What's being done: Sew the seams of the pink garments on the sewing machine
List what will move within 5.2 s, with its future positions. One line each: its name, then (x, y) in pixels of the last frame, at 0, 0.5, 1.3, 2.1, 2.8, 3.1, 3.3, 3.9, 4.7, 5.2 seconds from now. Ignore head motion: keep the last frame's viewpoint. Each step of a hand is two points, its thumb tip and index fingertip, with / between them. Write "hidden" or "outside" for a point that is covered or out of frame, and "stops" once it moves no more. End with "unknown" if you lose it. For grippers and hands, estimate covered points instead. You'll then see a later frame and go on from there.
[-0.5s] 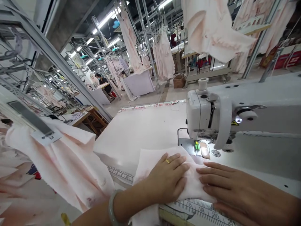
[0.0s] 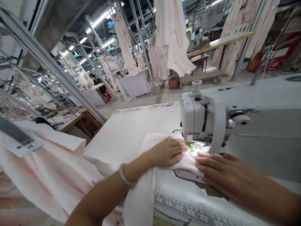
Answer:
long pink fabric piece with ruffle: (158, 163) (158, 160) (157, 162) (153, 164) (153, 160) (154, 159) (154, 160) (151, 160) (147, 171) (163, 181)
left hand: (182, 155)/(189, 153) (182, 157)/(188, 153) (182, 158)/(191, 155) (176, 162)/(192, 165) (176, 152)/(191, 159) (178, 155)/(192, 159) (180, 151)/(190, 154) (178, 149)/(190, 150) (152, 130)/(156, 125) (184, 184)/(173, 174)
right hand: (204, 175)/(196, 172) (204, 173)/(193, 164) (204, 175)/(195, 163) (206, 171)/(197, 165) (203, 169)/(190, 162) (206, 166)/(194, 163) (204, 168)/(193, 157) (204, 169)/(194, 157) (202, 169)/(193, 162) (199, 175)/(187, 165)

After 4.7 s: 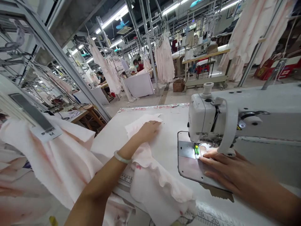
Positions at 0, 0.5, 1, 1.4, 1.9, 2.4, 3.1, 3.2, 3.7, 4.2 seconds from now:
long pink fabric piece with ruffle: (150, 169) (167, 179) (172, 178) (172, 178) (172, 177) (171, 178) (166, 171) (165, 170) (166, 167) (166, 164)
left hand: (158, 130)/(161, 125) (188, 183)/(178, 173) (192, 157)/(188, 158) (202, 166)/(188, 165) (197, 154)/(192, 159) (191, 162)/(193, 163) (188, 164)/(198, 163) (188, 161)/(198, 161) (186, 159)/(198, 158) (192, 160)/(197, 161)
right hand: (208, 170)/(199, 163) (204, 175)/(192, 166) (204, 172)/(196, 151) (204, 171)/(196, 154) (206, 170)/(196, 156) (207, 175)/(205, 181) (206, 171)/(197, 166) (205, 170)/(197, 164) (210, 169)/(198, 167) (214, 167)/(200, 166)

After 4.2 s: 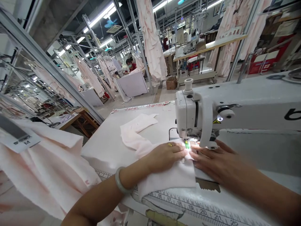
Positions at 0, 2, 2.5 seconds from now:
long pink fabric piece with ruffle: (158, 162) (143, 157) (167, 180)
left hand: (182, 156)/(187, 156) (127, 151)/(126, 151) (188, 203)/(190, 184)

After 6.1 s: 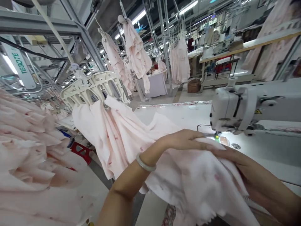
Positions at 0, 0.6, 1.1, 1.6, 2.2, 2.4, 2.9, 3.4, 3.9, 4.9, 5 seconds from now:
large pink printed garment: (162, 157) (178, 153) (162, 150) (166, 144) (162, 142) (160, 143) (159, 144) (162, 145) (160, 145) (167, 142) (164, 144)
left hand: (218, 152)/(206, 147) (183, 109)/(174, 114) (204, 138)/(211, 136) (213, 134)/(209, 135) (218, 147)/(215, 149) (216, 144)/(215, 145) (214, 146)/(214, 147) (215, 145)/(213, 145) (211, 143)/(211, 143) (226, 159)/(224, 148) (233, 185)/(226, 163)
right hand: (213, 143)/(193, 145) (227, 163)/(208, 151) (234, 165)/(214, 159) (237, 157)/(219, 150) (238, 167)/(221, 167) (245, 162)/(223, 160) (232, 156)/(224, 158) (232, 155)/(220, 151) (232, 152)/(220, 150) (239, 183)/(231, 180) (237, 195)/(229, 193)

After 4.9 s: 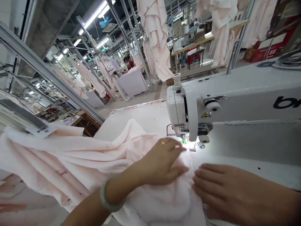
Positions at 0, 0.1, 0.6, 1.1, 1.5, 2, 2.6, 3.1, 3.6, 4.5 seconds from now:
long pink fabric piece with ruffle: hidden hidden hidden hidden hidden (185, 194) (187, 194) (189, 198) (188, 197) (189, 185)
large pink printed garment: (118, 166) (117, 167) (118, 168) (119, 165) (118, 164) (114, 164) (111, 164) (112, 164) (115, 163) (113, 160)
left hand: (187, 168)/(186, 152) (195, 200)/(190, 170) (184, 173)/(192, 175) (186, 161)/(188, 163) (190, 182)/(189, 158) (175, 153)/(175, 150) (176, 159)/(184, 160) (178, 161)/(185, 166) (185, 161)/(184, 170) (175, 154)/(185, 153)
right hand: (198, 200)/(193, 192) (199, 213)/(193, 208) (200, 202)/(190, 204) (203, 182)/(190, 186) (202, 186)/(190, 186) (199, 191)/(190, 190) (195, 173)/(186, 167) (197, 173)/(194, 180) (197, 175)/(194, 183) (195, 158)/(180, 151)

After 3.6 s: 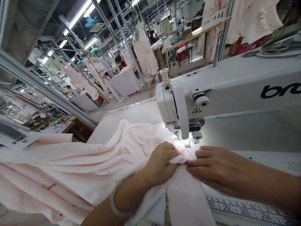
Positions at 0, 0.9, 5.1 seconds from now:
long pink fabric piece with ruffle: (186, 196) (186, 182) hidden
left hand: (181, 159)/(180, 168) (171, 152)/(180, 150) outside
right hand: (193, 172)/(191, 180) (191, 154)/(175, 148) outside

